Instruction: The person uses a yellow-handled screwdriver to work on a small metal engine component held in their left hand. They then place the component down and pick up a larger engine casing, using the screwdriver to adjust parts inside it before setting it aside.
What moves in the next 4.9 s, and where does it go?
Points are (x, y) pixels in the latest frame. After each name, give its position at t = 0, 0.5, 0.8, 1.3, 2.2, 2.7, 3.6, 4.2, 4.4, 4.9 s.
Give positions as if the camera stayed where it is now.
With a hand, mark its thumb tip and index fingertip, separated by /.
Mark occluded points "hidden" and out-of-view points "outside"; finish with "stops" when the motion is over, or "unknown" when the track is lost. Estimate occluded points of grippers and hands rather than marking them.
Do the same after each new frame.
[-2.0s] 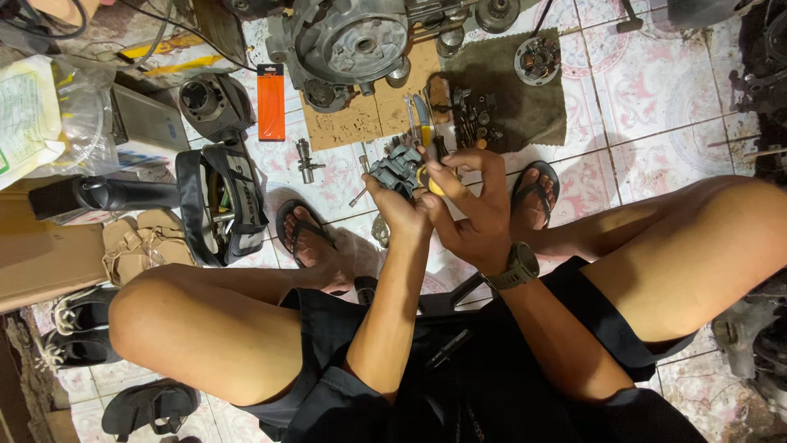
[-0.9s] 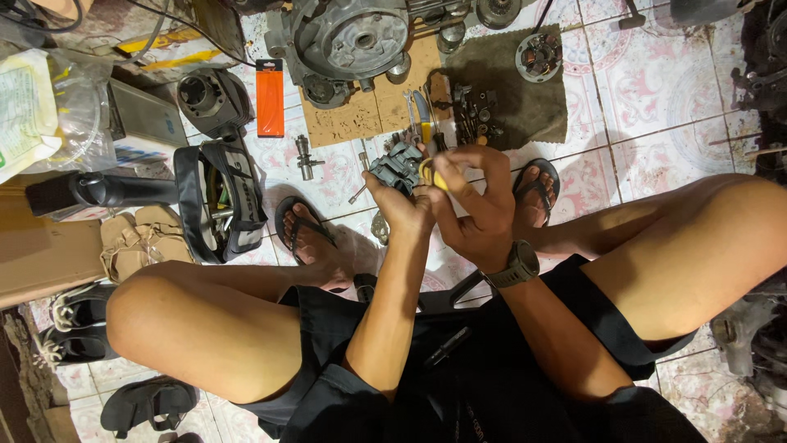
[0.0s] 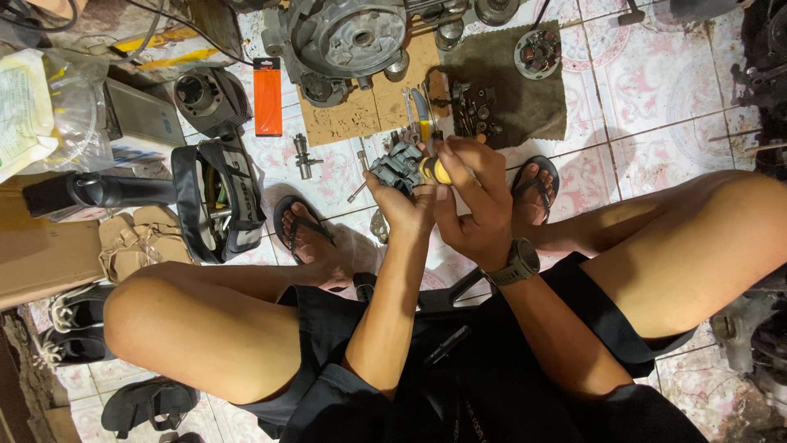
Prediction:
left hand: (370, 165)/(399, 151) (364, 188)/(383, 177) (373, 180)/(394, 171) (379, 176)/(405, 164) (379, 180)/(402, 164) (379, 177)/(405, 158) (377, 172)/(406, 151) (372, 164)/(400, 153) (373, 170)/(401, 158) (372, 167)/(394, 150)
right hand: (441, 182)/(438, 148) (427, 188)/(431, 154) (430, 185)/(435, 149) (434, 181)/(434, 152) (427, 184)/(433, 150) (431, 183)/(441, 153) (428, 184)/(435, 154) (428, 181)/(441, 144) (436, 178)/(442, 143) (424, 185)/(433, 155)

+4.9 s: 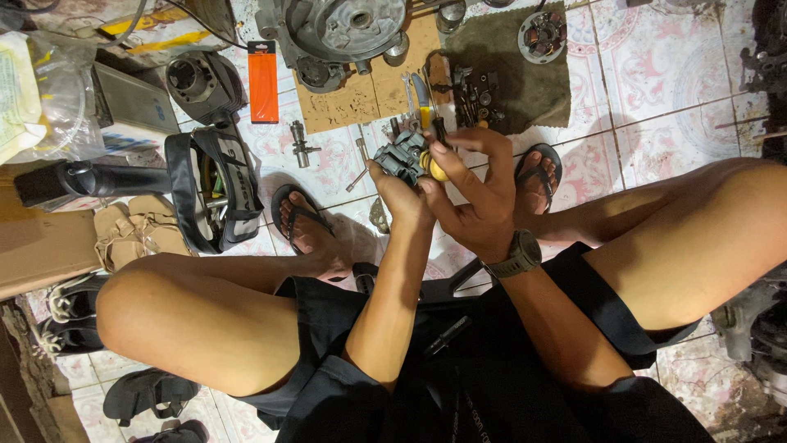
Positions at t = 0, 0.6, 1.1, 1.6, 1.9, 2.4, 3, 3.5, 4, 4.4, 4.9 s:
stubby yellow-handled screwdriver: (435, 164) (438, 165) (441, 158) (436, 163) (435, 165) (440, 160) (447, 157) (463, 143) (459, 149) stops
left hand: (371, 156)/(394, 138) (373, 154)/(398, 139) (377, 161)/(405, 147) (371, 160)/(397, 146) (374, 161)/(399, 144) (369, 158)/(397, 148) (378, 159)/(408, 144) (367, 159)/(396, 147) (356, 153)/(387, 142) (370, 137)/(385, 136) (381, 143)/(380, 143)
right hand: (426, 175)/(436, 144) (423, 180)/(437, 142) (434, 168)/(446, 130) (427, 175)/(437, 144) (425, 176)/(434, 145) (438, 172)/(448, 132) (447, 165)/(457, 130) (440, 158)/(433, 139) (428, 157)/(430, 151) stops

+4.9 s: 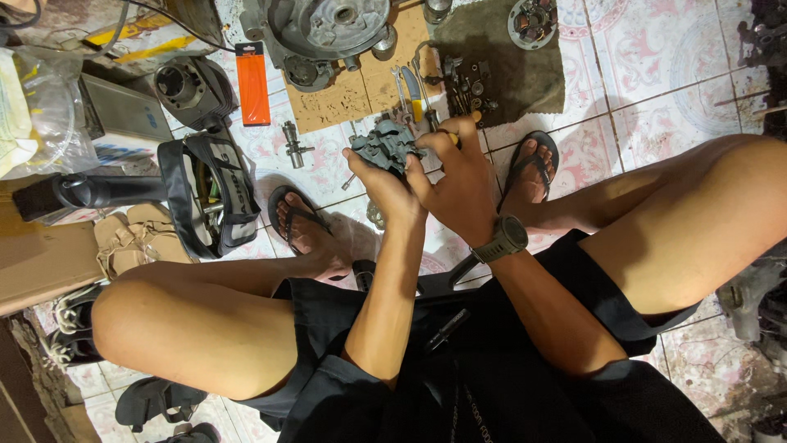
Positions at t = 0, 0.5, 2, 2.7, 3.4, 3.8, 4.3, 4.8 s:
small grey metal carburetor body: (384, 146) (383, 146) (379, 146) (388, 139) (412, 138) (409, 135) (380, 128) (379, 132)
stubby yellow-handled screwdriver: (448, 141) (447, 141) (453, 148) hidden hidden hidden (438, 170) (440, 172)
small metal adjusting screw: hidden hidden hidden hidden (435, 163) (432, 159) (416, 155) (411, 165)
left hand: (368, 139)/(368, 139) (354, 143)/(373, 137) (343, 142)/(371, 129) (348, 127)/(379, 119) (379, 121)/(414, 117) (376, 120)/(406, 115) (351, 117)/(366, 102) (353, 127)/(361, 105)
right hand: (412, 155)/(420, 147) (416, 153)/(422, 149) (436, 148)/(433, 140) (521, 88)/(518, 97) (489, 121)/(484, 131) (480, 133)/(472, 140) (430, 144)/(424, 166) (416, 171)/(414, 177)

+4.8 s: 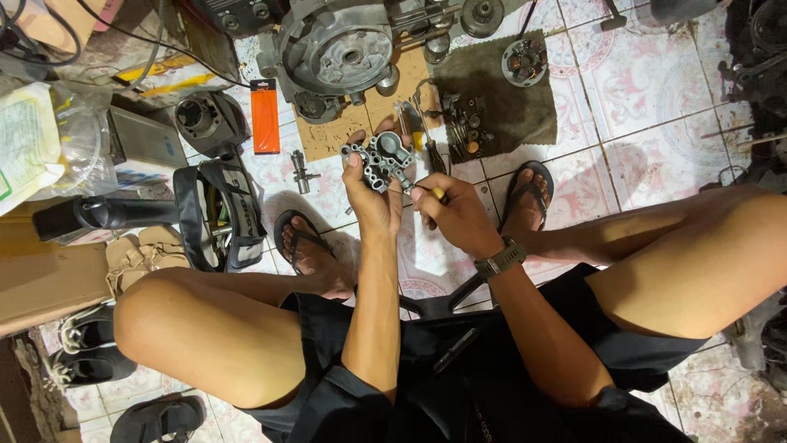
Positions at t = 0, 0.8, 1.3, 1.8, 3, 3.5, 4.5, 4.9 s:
small grey metal carburetor body: (380, 160) (361, 160) (363, 160) (398, 157) (412, 164) stops
left hand: (357, 155)/(365, 135) (330, 155)/(343, 136) (334, 151)/(350, 135) (369, 146)/(386, 130) (388, 153)/(409, 136) (386, 153)/(407, 139) (388, 154)/(410, 141) (388, 155)/(411, 144)
right hand: (415, 195)/(413, 201) (415, 205)/(414, 207) (438, 174)/(431, 185) (509, 139)/(508, 150) (496, 130)/(499, 141) (504, 143)/(507, 146) (505, 139)/(503, 147) (490, 148)/(499, 151)

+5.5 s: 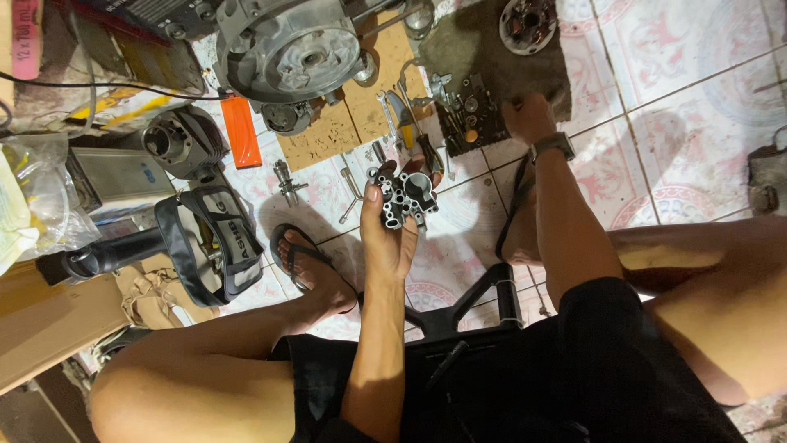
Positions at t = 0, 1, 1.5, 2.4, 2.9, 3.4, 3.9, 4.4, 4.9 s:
small grey metal carburetor body: (402, 197) (382, 226) (434, 82) (470, 53) stops
stubby yellow-handled screwdriver: hidden (428, 219) (478, 65) hidden hidden (417, 165) (407, 179) (387, 162) (382, 161)
left hand: (377, 189)/(392, 170) (336, 199)/(369, 174) (363, 73)/(410, 43) (403, 111)/(420, 119) (408, 122)/(424, 132) (404, 198)/(408, 197) (380, 217)/(379, 215) (370, 212)/(371, 211) (345, 205)/(350, 203)
right hand: (509, 102)/(514, 114) (422, 268)/(358, 207) (478, 108)/(445, 49) (491, 60)/(470, 24) (496, 49)/(502, 17) (412, 168)/(419, 155) (400, 186)/(406, 170) (383, 170)/(388, 153) (377, 165)/(383, 148)

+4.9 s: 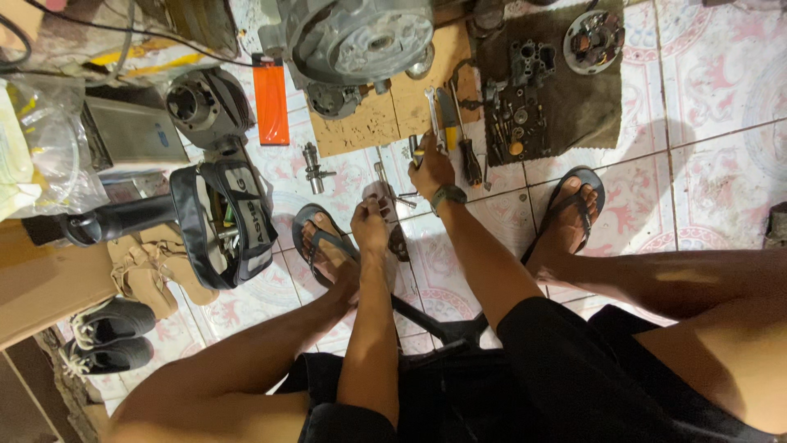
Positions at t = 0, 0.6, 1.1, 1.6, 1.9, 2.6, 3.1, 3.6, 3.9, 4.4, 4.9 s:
stubby yellow-handled screwdriver: (417, 159) (412, 147) (413, 137) (423, 139) stops
Y-shaped metal socket wrench: (387, 192) (385, 187) (388, 178) (387, 171) (388, 159) hidden hidden (389, 182) (389, 182) (387, 171) (402, 151)
steel spanner and yellow-grey utility knife: (444, 118) (444, 118) (444, 118) (444, 118) (444, 118) (444, 118) (444, 118) (444, 118) (444, 118) (440, 108) (451, 99)
left hand: (372, 199)/(377, 198) (384, 182)/(374, 194) (396, 182)/(376, 180) (386, 169)/(379, 172) (371, 152)/(397, 160) (266, 218)/(347, 161) (339, 194)/(379, 209) (325, 201)/(334, 195) (349, 186)/(362, 182) (365, 158)/(377, 155) (411, 132)/(403, 119)
right hand: (414, 163)/(423, 146) (412, 154)/(420, 138) (409, 144)/(414, 126) (414, 144)/(419, 113) (402, 143)/(402, 132) (359, 265)/(321, 225) (370, 229)/(373, 242) (458, 127)/(453, 126) (440, 134)/(442, 134) (433, 129)/(442, 133) (445, 126)/(450, 127)

